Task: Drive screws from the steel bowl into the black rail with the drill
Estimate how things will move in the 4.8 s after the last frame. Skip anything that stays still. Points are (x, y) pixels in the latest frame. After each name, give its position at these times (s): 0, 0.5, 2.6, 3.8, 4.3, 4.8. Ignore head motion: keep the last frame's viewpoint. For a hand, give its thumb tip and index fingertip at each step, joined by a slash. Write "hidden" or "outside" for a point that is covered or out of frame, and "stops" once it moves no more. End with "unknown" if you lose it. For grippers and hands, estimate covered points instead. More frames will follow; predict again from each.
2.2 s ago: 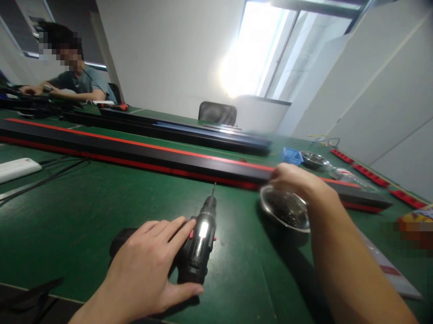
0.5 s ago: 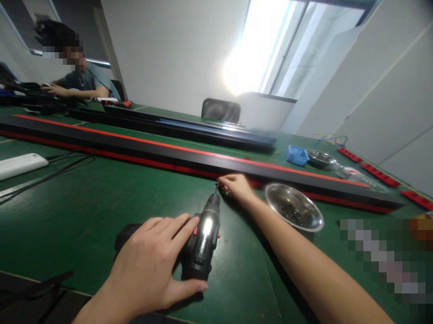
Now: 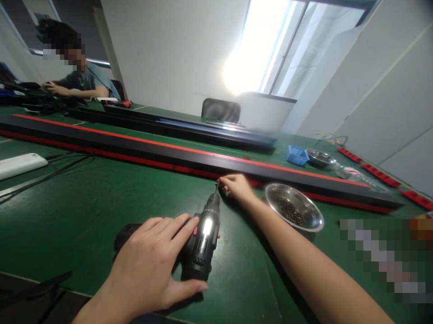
black cordless drill: (202, 241) (202, 241) (204, 226) (203, 239) (203, 238) (199, 241)
left hand: (199, 279)/(199, 222) (199, 279)/(199, 222) (206, 258)/(203, 210) (202, 277)/(200, 221) (203, 275)/(200, 221) (170, 212)/(166, 208)
right hand: (220, 180)/(217, 184) (219, 178)/(218, 180) (276, 200)/(284, 201) unknown

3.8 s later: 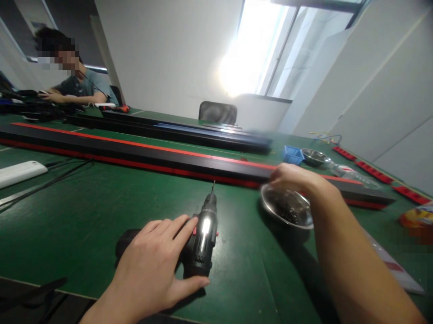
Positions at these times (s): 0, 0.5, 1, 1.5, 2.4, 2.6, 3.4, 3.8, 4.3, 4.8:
small dark screw: hidden (216, 181) (215, 183) (216, 181) (202, 192) (201, 192) (200, 189) (201, 189) (217, 180) (220, 179)
left hand: (202, 275)/(198, 222) (203, 273)/(199, 222) (169, 214)/(166, 210) (171, 216)/(168, 218) (205, 194)/(200, 198) (203, 192)/(197, 195) (202, 189)/(200, 194) (200, 190)/(203, 191) (215, 255)/(210, 214) (204, 278)/(203, 224)

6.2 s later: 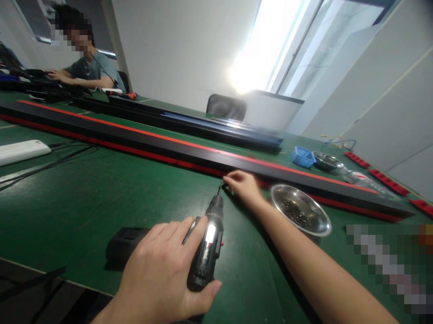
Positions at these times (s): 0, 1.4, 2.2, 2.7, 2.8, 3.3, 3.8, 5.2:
black cordless drill: (207, 244) (206, 245) (209, 226) (207, 221) (207, 222) (203, 238) (203, 242) (205, 252)
left hand: (207, 275)/(206, 224) (214, 282)/(206, 223) (218, 252)/(211, 203) (216, 248)/(210, 201) (217, 249)/(210, 201) (209, 274)/(206, 217) (206, 279)/(205, 222) (208, 291)/(206, 230)
right hand: (222, 179)/(224, 180) (225, 175)/(221, 178) (282, 185)/(290, 194) (277, 207)/(284, 207) (281, 208)/(284, 209) (280, 204)/(285, 207) (280, 186)/(281, 189) (227, 184)/(226, 186)

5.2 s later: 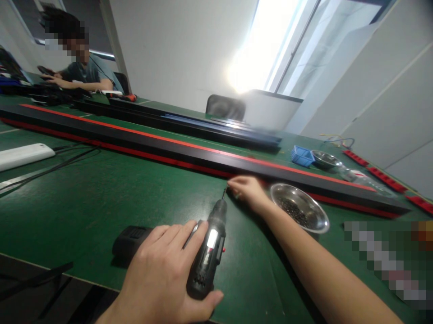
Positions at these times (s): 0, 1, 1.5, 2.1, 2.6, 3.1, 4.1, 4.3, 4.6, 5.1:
black cordless drill: (208, 249) (208, 249) (208, 250) (208, 250) (208, 245) (208, 221) (204, 239) stops
left hand: (211, 286)/(208, 228) (210, 284)/(209, 227) (210, 285)/(208, 228) (209, 284)/(208, 228) (212, 277)/(208, 222) (217, 246)/(208, 204) (210, 271)/(203, 218) (208, 268)/(202, 219) (209, 266)/(203, 219) (214, 268)/(205, 219)
right hand: (228, 183)/(227, 185) (229, 185)/(227, 185) (229, 182)/(228, 184) (230, 179)/(227, 182) (234, 175)/(235, 183) (283, 196)/(293, 201) (289, 202)/(291, 203) unknown

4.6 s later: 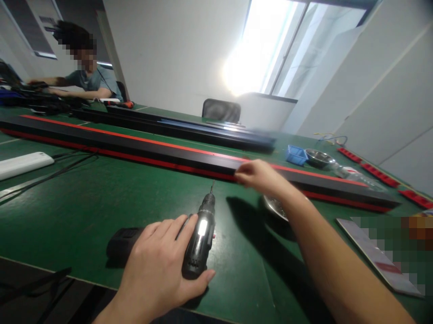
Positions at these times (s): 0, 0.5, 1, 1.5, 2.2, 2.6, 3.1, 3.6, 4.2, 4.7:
left hand: (203, 265)/(197, 220) (208, 267)/(199, 219) (207, 267)/(199, 220) (206, 265)/(198, 221) (204, 266)/(196, 223) (202, 269)/(198, 226) (204, 273)/(198, 228) stops
right hand: (237, 177)/(236, 182) (219, 180)/(220, 181) (216, 179)/(217, 182) (216, 180)/(216, 181) (217, 179)/(216, 180) (218, 180)/(217, 180) (220, 182)/(219, 184) (220, 182)/(219, 185) (222, 176)/(218, 182) (222, 177)/(219, 181)

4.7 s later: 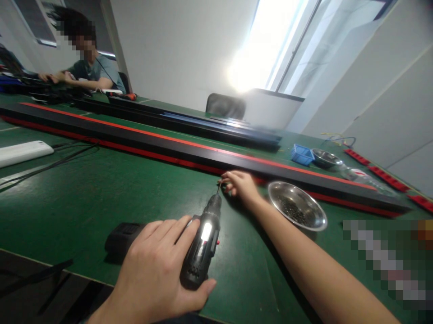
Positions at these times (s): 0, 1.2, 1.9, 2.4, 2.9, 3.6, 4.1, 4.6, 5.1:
black cordless drill: (201, 242) (205, 218) (204, 222) (201, 242) stops
left hand: (204, 273)/(200, 225) (213, 242)/(204, 206) (213, 249)/(204, 207) (204, 272)/(200, 223) stops
right hand: (226, 174)/(222, 178) (280, 183)/(285, 188) (286, 201)/(288, 202) (249, 176)/(249, 179) (223, 178)/(222, 179) stops

